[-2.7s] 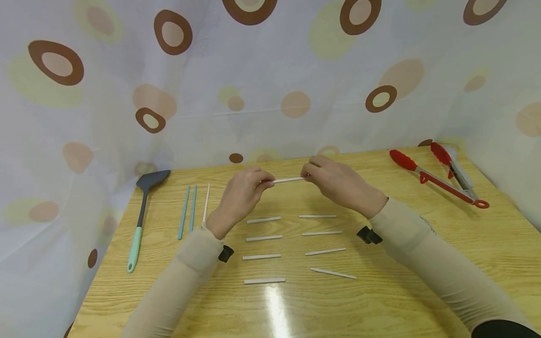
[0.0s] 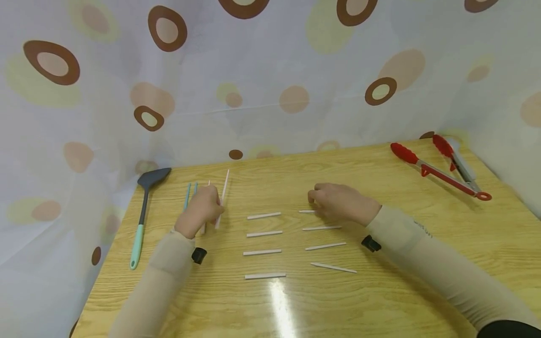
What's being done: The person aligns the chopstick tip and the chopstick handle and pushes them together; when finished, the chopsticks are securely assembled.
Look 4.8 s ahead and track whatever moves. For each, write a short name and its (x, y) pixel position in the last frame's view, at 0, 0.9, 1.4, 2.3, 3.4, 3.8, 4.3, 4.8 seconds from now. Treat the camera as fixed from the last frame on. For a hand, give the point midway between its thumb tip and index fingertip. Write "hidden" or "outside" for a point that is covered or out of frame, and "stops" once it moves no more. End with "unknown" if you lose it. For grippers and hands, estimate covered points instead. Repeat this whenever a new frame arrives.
white chopstick handle: (221, 213) (213, 217) (209, 213) stops
white chopstick tip: (226, 184) (217, 191) stops
white chopstick handle: (264, 216) (264, 216) (264, 216) (265, 215) (269, 188) stops
white chopstick tip: (313, 211) (313, 211) (313, 210) (315, 203) (298, 184) stops
left hand: (227, 212) (225, 212) (244, 203) (272, 213) (277, 189) stops
right hand: (319, 207) (322, 209) (323, 205) (322, 200) (307, 184) stops

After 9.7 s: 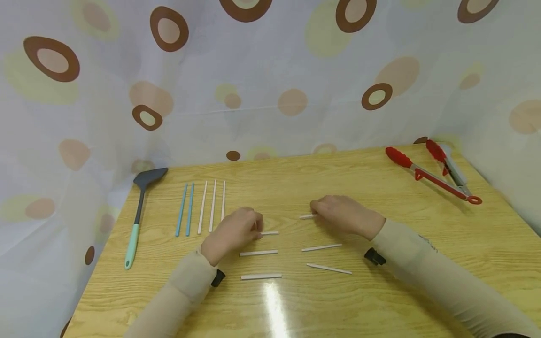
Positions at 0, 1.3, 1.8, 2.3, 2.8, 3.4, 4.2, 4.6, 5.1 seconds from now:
white chopstick handle: (264, 233) (265, 205) (268, 203) (269, 202) (269, 203) (267, 203) (252, 201) (241, 207) (237, 215)
white chopstick tip: (315, 215) (295, 197) (296, 198) (296, 198) (294, 199) (293, 199) (273, 181) (248, 183) (238, 186)
left hand: (268, 231) (276, 206) (276, 203) (276, 202) (275, 203) (274, 204) (260, 204) (246, 212) (242, 217)
right hand: (322, 214) (305, 197) (307, 195) (304, 197) (302, 197) (300, 198) (309, 203) (317, 224) (322, 241)

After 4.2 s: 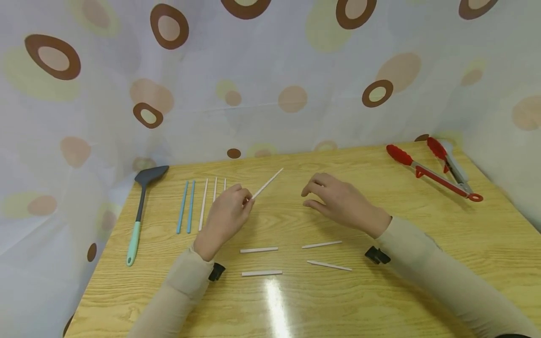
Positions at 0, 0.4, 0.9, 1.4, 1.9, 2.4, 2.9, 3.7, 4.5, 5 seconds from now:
white chopstick handle: (252, 198) (241, 204) (238, 211) (236, 215) (237, 216) (237, 207) stops
white chopstick tip: (273, 178) (249, 180) (239, 183) stops
white chopstick handle: (259, 250) (259, 250) (259, 250) (259, 250) (259, 250) (259, 250) (260, 251) (262, 215) (267, 206) (268, 206)
white chopstick tip: (322, 244) (322, 244) (322, 244) (322, 244) (317, 244) (318, 242) (318, 241) (311, 210) (301, 200) (300, 202)
left hand: (260, 201) (247, 210) (243, 214) (243, 215) (245, 215) (261, 223) (266, 250) (268, 214) (274, 206) (275, 207)
right hand: (310, 201) (317, 221) (322, 238) (324, 240) (324, 241) (323, 239) (324, 237) (319, 209) (311, 200) (309, 201)

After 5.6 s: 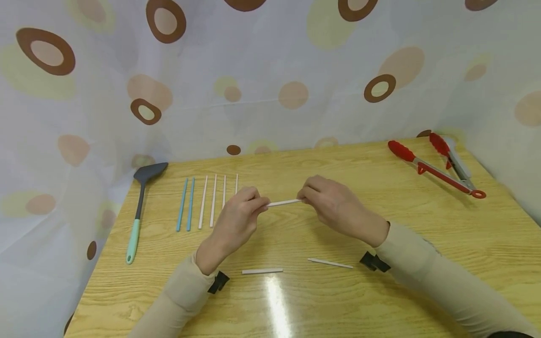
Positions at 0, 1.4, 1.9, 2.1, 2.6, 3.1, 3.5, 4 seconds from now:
white chopstick handle: (267, 205) (274, 216) (267, 213) (256, 223) (248, 217) stops
white chopstick tip: (298, 200) (295, 205) (280, 186) (263, 187) (247, 189) (247, 187) stops
left hand: (276, 204) (282, 215) (275, 214) (265, 211) (253, 212) (254, 208) (256, 206) (271, 266)
right hand: (307, 197) (304, 200) (306, 215) (317, 233) (327, 253) stops

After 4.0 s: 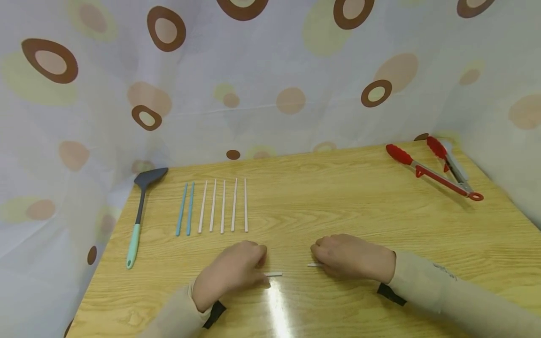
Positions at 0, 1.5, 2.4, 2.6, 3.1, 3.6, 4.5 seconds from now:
white chopstick handle: (265, 274) (265, 216) (268, 210) (269, 210) (270, 209) (270, 210) (277, 214)
white chopstick tip: (320, 265) (306, 211) (298, 206) (299, 205) (298, 202) (296, 204) (287, 189)
left hand: (270, 270) (272, 215) (274, 209) (277, 210) (278, 208) (278, 208) (285, 218)
right hand: (326, 258) (314, 210) (310, 205) (310, 206) (307, 205) (306, 207) (299, 187)

